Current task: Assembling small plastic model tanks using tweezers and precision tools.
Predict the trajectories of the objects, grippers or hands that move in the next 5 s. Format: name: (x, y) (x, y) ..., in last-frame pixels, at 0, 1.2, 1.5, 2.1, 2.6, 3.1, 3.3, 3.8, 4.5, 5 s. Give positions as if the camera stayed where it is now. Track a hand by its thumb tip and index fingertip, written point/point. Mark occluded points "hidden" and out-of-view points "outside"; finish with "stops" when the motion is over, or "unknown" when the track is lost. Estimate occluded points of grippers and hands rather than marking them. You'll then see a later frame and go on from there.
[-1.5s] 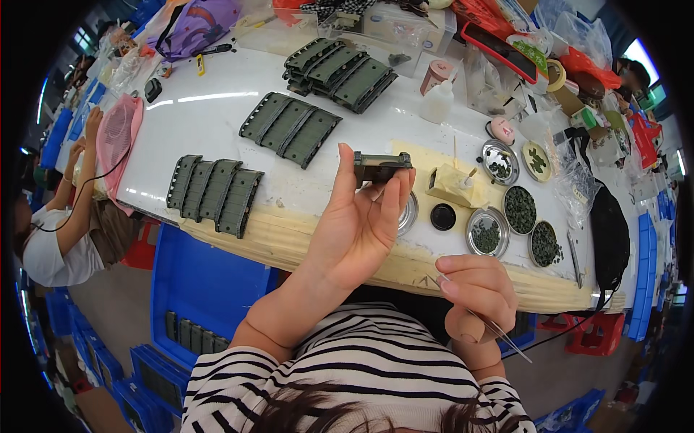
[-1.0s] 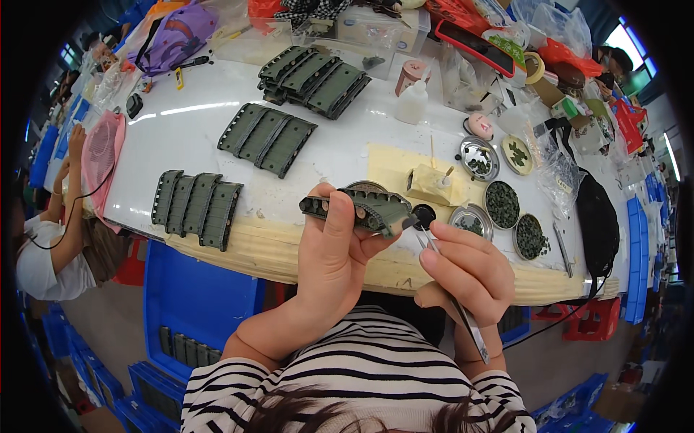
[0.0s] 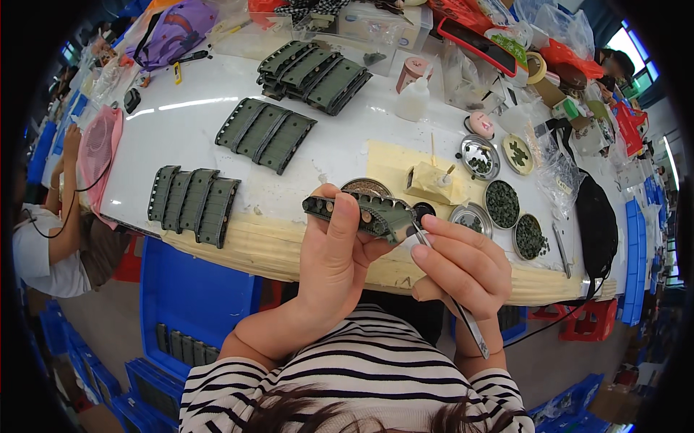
green model tank hull: (360, 214) (297, 187) (299, 191) (360, 218) (386, 225) (391, 229) (391, 229) (391, 233) (349, 200) (360, 196)
metal tweezers: (450, 287) (408, 223) (404, 222) (456, 227) (442, 281) (428, 293) (427, 293) (453, 287) (468, 237) (468, 290)
left hand: (323, 196)/(352, 189) (300, 184)/(294, 156) (298, 187)/(274, 148) (360, 199)/(374, 223) (374, 197)/(389, 226) (381, 204)/(396, 232) (382, 206)/(396, 234) (382, 213)/(402, 214) (350, 203)/(342, 161) (348, 188)/(361, 169)
right hand: (403, 283)/(419, 248) (374, 224)/(377, 214) (373, 218)/(372, 214) (404, 222)/(399, 211) (398, 273)/(406, 237) (389, 280)/(396, 246) (387, 280)/(395, 248) (405, 279)/(412, 247) (441, 219)/(436, 219) (442, 282)/(423, 263)

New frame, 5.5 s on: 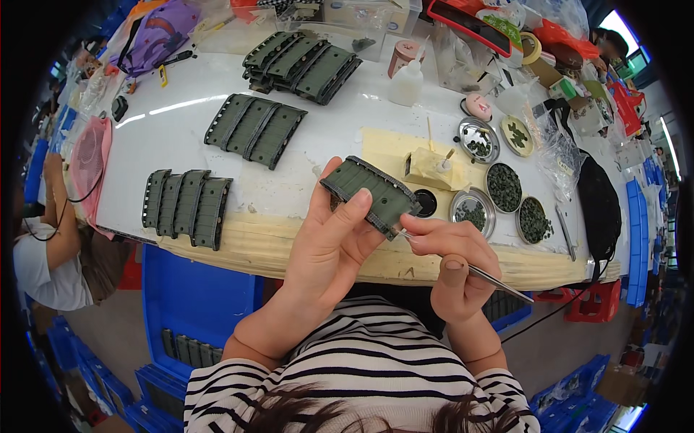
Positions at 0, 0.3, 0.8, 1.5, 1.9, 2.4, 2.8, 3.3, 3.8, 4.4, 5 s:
green model tank hull: (371, 196) (370, 197) (371, 196) (371, 197) (380, 200) (398, 207) (388, 196) (377, 167) (378, 168) (386, 215) (412, 297)
metal tweezers: (468, 267) (467, 266) (466, 265) (461, 275) (453, 296) (448, 318) (457, 324) (458, 324) (459, 321) (484, 260) (533, 243)
left hand: (359, 191)/(346, 162) (358, 191)/(350, 160) (359, 190)/(345, 160) (355, 189)/(351, 161) (359, 190)/(359, 157) (370, 182)/(391, 160) (337, 164)/(383, 160) (324, 138)/(384, 161) (327, 142)/(387, 161) (383, 224)/(345, 160) (397, 321)/(421, 289)
right hand: (435, 254)/(417, 239) (432, 252)/(416, 238) (434, 250)/(418, 236) (422, 254)/(412, 240) (409, 281)/(413, 254) (402, 333)/(409, 277) (427, 354)/(427, 293) (431, 342)/(426, 295) (429, 343)/(424, 286) (412, 268)/(476, 236) (565, 247)/(510, 202)

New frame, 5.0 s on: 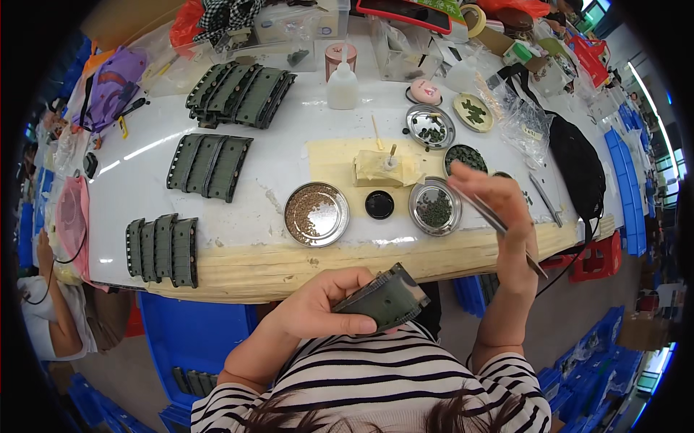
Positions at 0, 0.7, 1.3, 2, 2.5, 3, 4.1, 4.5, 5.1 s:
green model tank hull: (382, 302) (354, 273) (355, 273) (362, 276) (363, 276) (364, 276) (353, 272) (352, 273) (370, 274)
metal tweezers: (497, 225) (481, 174) (491, 230) (455, 263) (430, 298) (440, 298) (520, 216) (509, 220) (481, 278)
left hand: (371, 328)/(391, 292) (371, 290)/(375, 254) (369, 288)/(372, 249) (372, 295)/(374, 255) (369, 295)/(374, 259) (370, 293)/(376, 261) (369, 289)/(372, 248) (369, 287)/(371, 246) (380, 290)/(385, 247)
right hand: (531, 225)/(466, 186) (477, 159)/(479, 154) (452, 208)/(451, 196) (394, 253)/(398, 242) (400, 264)/(391, 241) (399, 265)/(393, 246) (509, 195)/(509, 186) (503, 198)/(504, 191) (428, 259)/(429, 247)

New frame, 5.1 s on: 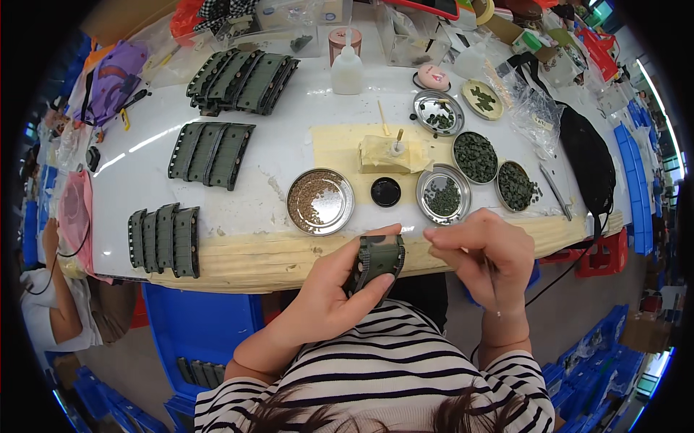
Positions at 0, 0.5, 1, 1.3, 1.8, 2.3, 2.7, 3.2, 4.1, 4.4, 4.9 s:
green model tank hull: (376, 264) (380, 271) (380, 267) (382, 266) (384, 259) (385, 258) (389, 258) (387, 258) (352, 258) (349, 261) (342, 257)
metal tweezers: (491, 271) (440, 286) (427, 294) (425, 294) (447, 286) (442, 295) (442, 297) (439, 299) (425, 305) (413, 313) (485, 215)
left hand: (386, 281)/(392, 236) (391, 280)/(389, 216) (394, 276)/(386, 211) (394, 276)/(385, 211) (393, 275)/(379, 208) (392, 275)/(373, 203) (396, 278)/(380, 205) (395, 276)/(385, 206) (313, 239)/(379, 223) (311, 237)/(380, 224) (292, 207)/(369, 224)
right hand: (436, 249)/(438, 237) (392, 256)/(391, 238) (393, 251)/(392, 233) (395, 251)/(390, 230) (396, 260)/(380, 232) (394, 263)/(380, 236) (397, 265)/(386, 242) (392, 264)/(389, 243) (387, 256)/(382, 233) (385, 263)/(381, 238) (442, 177)/(440, 161)

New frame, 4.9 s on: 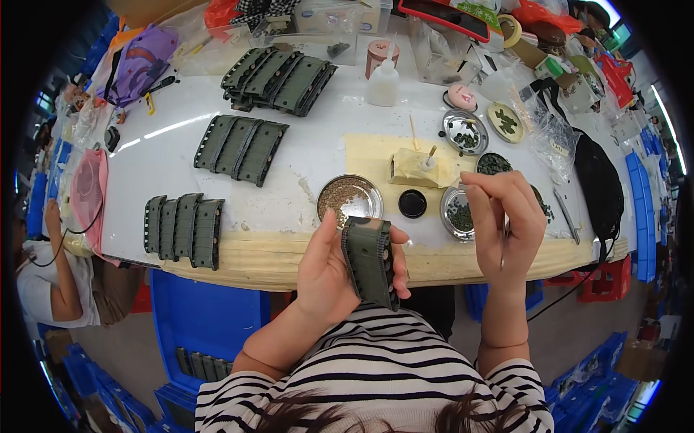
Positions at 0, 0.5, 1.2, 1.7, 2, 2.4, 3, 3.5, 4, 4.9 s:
green model tank hull: (370, 262) (376, 251) (378, 264) (377, 263) (377, 263) (379, 264) (375, 236) (385, 246) (386, 246) (379, 242)
metal tweezers: (505, 233) (460, 177) (489, 223) (485, 221) (488, 218) (489, 216) (465, 187) (487, 243) (486, 239) (492, 195)
wooden-handled glue needle: (432, 153) (427, 147) (423, 206) (419, 203) (421, 202) (423, 201) (432, 152) (413, 227) (413, 225) (446, 155)
left hand: (324, 210)/(398, 232) (348, 202)/(390, 224) (358, 208)/(401, 233) (357, 207)/(400, 234) (359, 208)/(400, 235) (359, 208)/(398, 238) (383, 255)/(383, 209) (370, 265)/(399, 210) (368, 264)/(399, 210) (362, 257)/(393, 207)
right hand: (469, 194)/(469, 180) (437, 159)/(438, 147) (451, 190)/(428, 192) (445, 192)/(424, 190) (447, 189)/(428, 187) (449, 190)/(429, 185) (439, 160)/(443, 155) (435, 213)/(429, 205) (433, 210)/(427, 207) (458, 150)/(460, 145)

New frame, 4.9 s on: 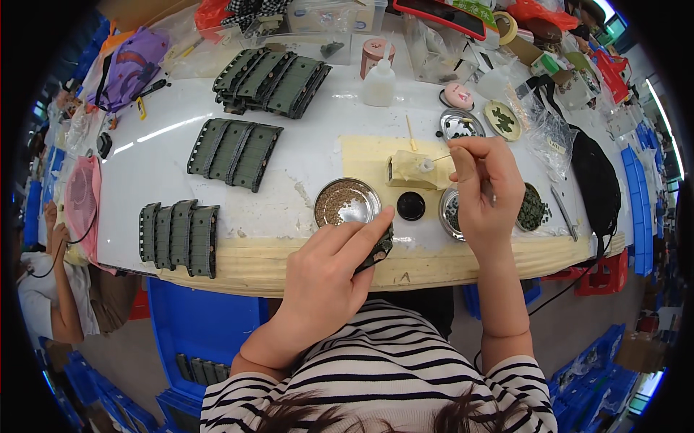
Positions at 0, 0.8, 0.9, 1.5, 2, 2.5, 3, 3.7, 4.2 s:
green model tank hull: (378, 249) (376, 248) (377, 250) (378, 255) (320, 253) (239, 248) (224, 241) (204, 232) (204, 232)
metal tweezers: (490, 197) (494, 281) (470, 286) (445, 288) (511, 254) (485, 261) (489, 260) (450, 252) (435, 284)
green model tank hull: (259, 158) (259, 158) (259, 158) (259, 158) (259, 158) (259, 158) (259, 158) (343, 258) (362, 261)
left hand: (360, 262)/(391, 211) (388, 263)/(397, 221) (389, 264)/(398, 222) (393, 269)/(403, 229) (338, 263)/(334, 214) (255, 255)/(227, 230) (239, 205)/(218, 190) (334, 283)/(312, 265) (357, 264)/(375, 216)
right hand: (455, 152)/(457, 146) (457, 304)/(456, 242) (424, 301)/(431, 245) (399, 300)/(396, 261) (502, 269)/(487, 229) (463, 272)/(456, 238) (474, 270)/(454, 246) (400, 287)/(426, 269) (382, 307)/(416, 281)

